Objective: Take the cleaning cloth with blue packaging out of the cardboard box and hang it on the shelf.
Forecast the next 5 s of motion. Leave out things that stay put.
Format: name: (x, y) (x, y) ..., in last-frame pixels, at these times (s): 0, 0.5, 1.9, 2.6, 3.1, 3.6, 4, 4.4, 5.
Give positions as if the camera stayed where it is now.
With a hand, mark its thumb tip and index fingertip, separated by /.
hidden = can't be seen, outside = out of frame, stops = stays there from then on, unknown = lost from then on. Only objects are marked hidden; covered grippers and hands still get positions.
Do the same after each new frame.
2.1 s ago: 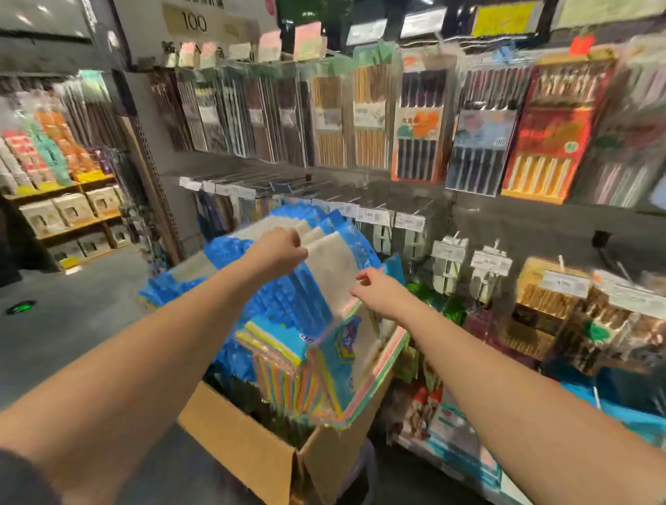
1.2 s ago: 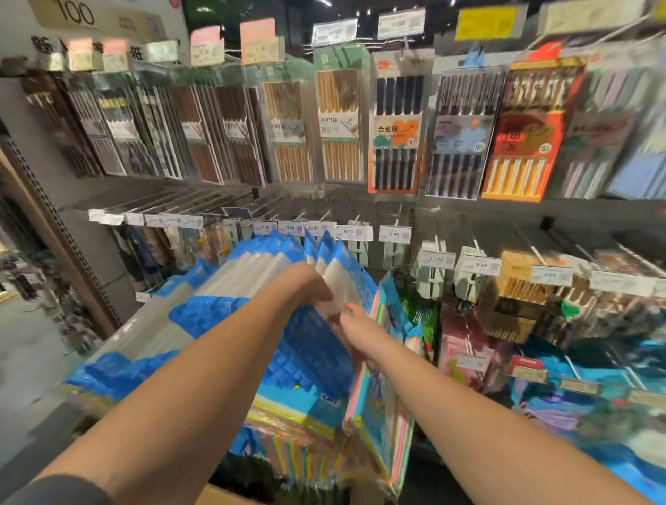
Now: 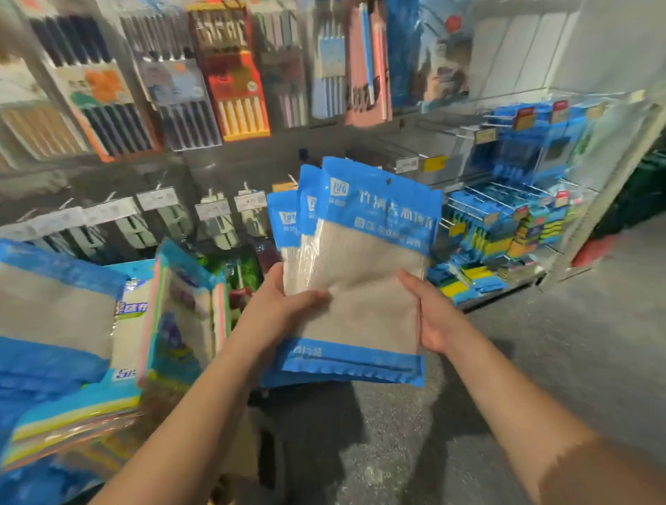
blue cleaning cloth pack: (362, 273) (626, 260) (592, 165) (597, 147) (607, 139) (612, 125) (601, 111) (591, 111) (593, 112)
blue cleaning cloth pack: (307, 255) (617, 226) (569, 142) (581, 161) (593, 152) (583, 139) (589, 131) (590, 131) (598, 130)
blue cleaning cloth pack: (288, 255) (535, 233) hidden hidden hidden hidden hidden hidden hidden
left hand: (326, 301)/(312, 273) (571, 251)/(556, 251) (554, 166)/(546, 171) (560, 166)/(546, 169) (575, 163)/(556, 168) (567, 148)/(552, 146) (571, 139)/(558, 137) (571, 138)/(559, 134) (571, 139)/(568, 135)
right hand: (395, 273)/(380, 277) (633, 274)/(624, 266) (597, 157)/(594, 162) (577, 148)/(577, 139) (583, 147)/(586, 136) (575, 137)/(576, 128) (569, 133)/(569, 122) (557, 133)/(557, 123) (585, 137)/(581, 141)

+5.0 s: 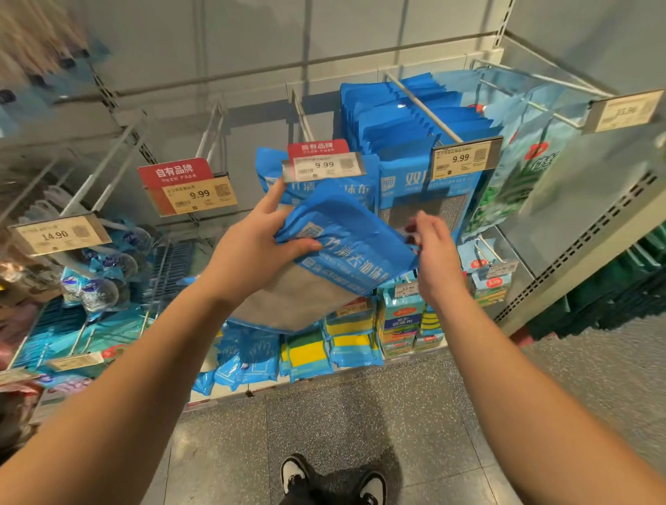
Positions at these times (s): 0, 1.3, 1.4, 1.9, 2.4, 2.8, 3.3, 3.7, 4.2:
blue cleaning cloth pack: (307, 273) (387, 268) (383, 261) (363, 205) (342, 190) (326, 190) (332, 184) stops
blue cleaning cloth pack: hidden (293, 287) (292, 275) (291, 257) (290, 254) (291, 255) (299, 258) (325, 257) (342, 238)
left hand: (316, 245)/(316, 230) (330, 262)/(322, 250) (332, 246)/(326, 233) (323, 224)/(322, 198) (320, 225)/(324, 203) (317, 224)/(322, 209) (320, 221)/(322, 214) (330, 226)/(322, 188) (316, 218)/(312, 173)
right hand: (418, 214)/(408, 224) (396, 209)/(395, 206) (391, 203)/(389, 199) (365, 174)/(370, 169) (353, 162)/(359, 163) (349, 159)/(350, 171) (398, 234)/(380, 240) (398, 243)/(391, 234) (372, 181)/(370, 186)

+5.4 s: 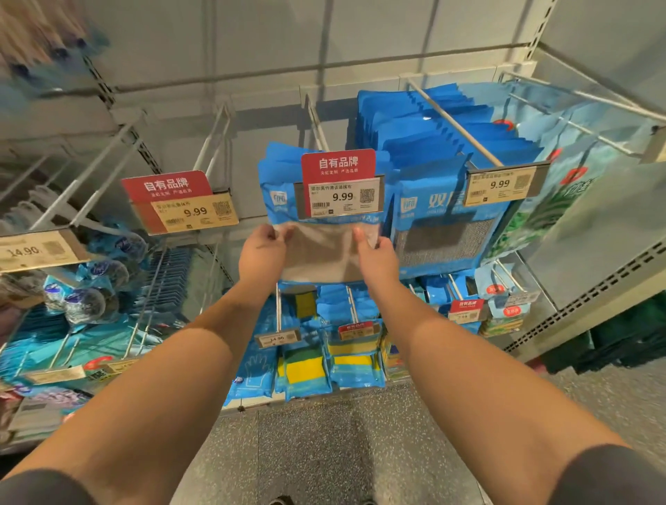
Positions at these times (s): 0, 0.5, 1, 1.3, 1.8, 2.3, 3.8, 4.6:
left hand: (286, 225)/(283, 239) (239, 303)/(234, 304) outside outside outside unknown
right hand: (360, 228)/(365, 242) (313, 279)/(342, 292) outside outside outside outside unknown

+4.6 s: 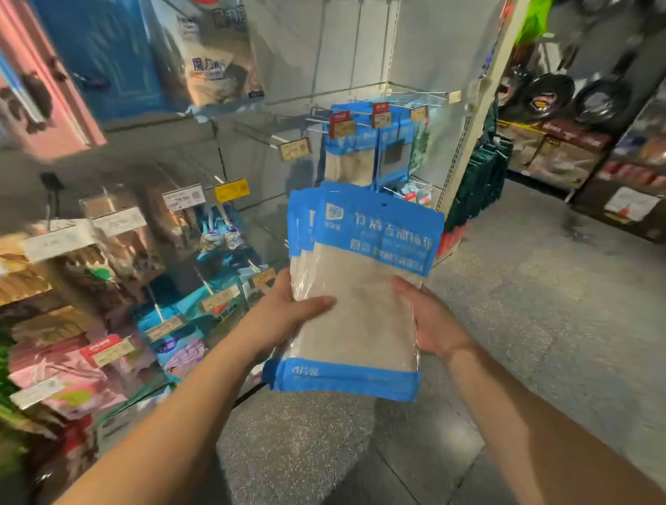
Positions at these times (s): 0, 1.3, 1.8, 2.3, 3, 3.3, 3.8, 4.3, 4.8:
blue cleaning cloth pack: (359, 297) (402, 201) (417, 181) (431, 156) (402, 138) (395, 132) (387, 132) (379, 135) (398, 121)
blue cleaning cloth pack: (306, 255) (384, 180) (410, 167) (400, 175) (407, 139) (412, 129) (415, 125) (413, 127) (417, 134)
left hand: (338, 303)/(315, 277) (378, 176)/(378, 177) (385, 166)/(382, 166) (376, 174)/(369, 176) (386, 149)/(386, 147) (389, 135)/(389, 134) (389, 134)/(394, 129) stops
right hand: (389, 281)/(376, 276) (417, 188)/(425, 184) (418, 164)/(418, 155) (421, 150)/(419, 137) (398, 141)/(395, 128) (394, 139)/(392, 125) (383, 136)/(381, 123) (380, 137)/(375, 129) (415, 137)/(407, 148)

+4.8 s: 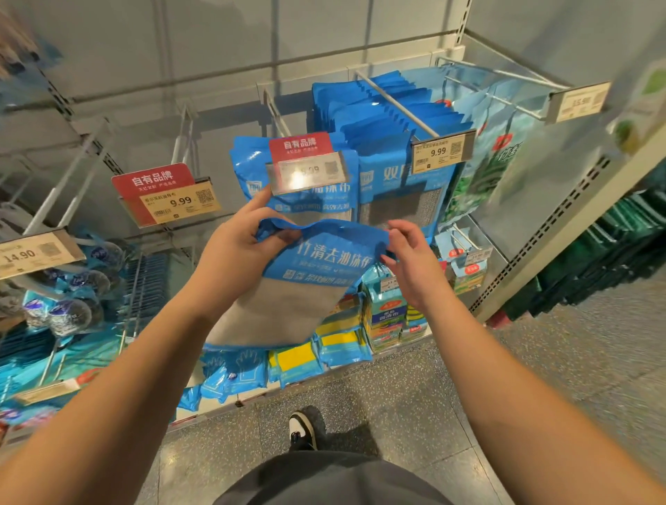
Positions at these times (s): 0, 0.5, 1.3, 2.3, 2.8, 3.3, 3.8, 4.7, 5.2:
blue cleaning cloth pack: (297, 286) (316, 312) (360, 257) (331, 196) (312, 191) (307, 182) (307, 182) hidden hidden
blue cleaning cloth pack: hidden (241, 359) (279, 317) (292, 265) (288, 263) (304, 263) (336, 250) (307, 229) (305, 215)
left hand: (296, 233)/(299, 227) (282, 253)/(285, 247) (293, 269)/(303, 270) (290, 213)/(292, 210) (289, 214)/(291, 211) (290, 206)/(291, 178) (295, 203)/(298, 187) (269, 251)/(250, 235) (267, 216)/(260, 233)
right hand: (384, 225)/(384, 226) (382, 243)/(379, 240) (394, 209)/(388, 206) (350, 170)/(343, 170) (346, 166)/(348, 168) (370, 229)/(361, 230) (372, 200)/(368, 195) (351, 207)/(366, 203) (336, 201)/(347, 215)

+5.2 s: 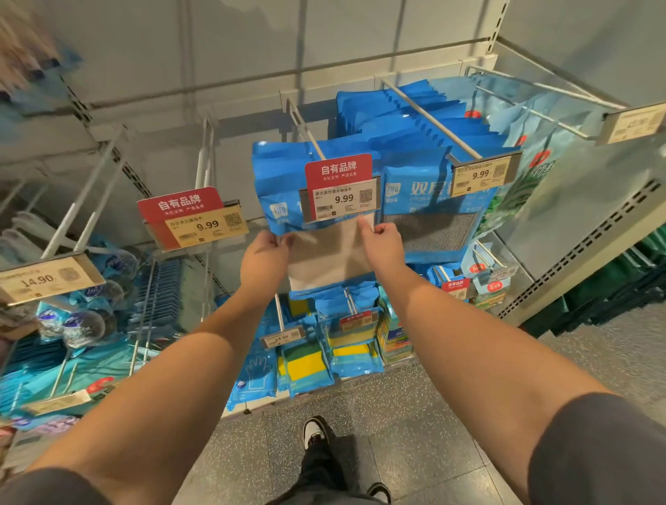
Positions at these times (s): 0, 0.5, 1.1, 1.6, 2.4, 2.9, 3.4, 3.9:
left hand: (289, 233)/(282, 250) (275, 287)/(267, 287) outside unknown
right hand: (361, 217)/(370, 231) (355, 280)/(357, 285) outside outside unknown

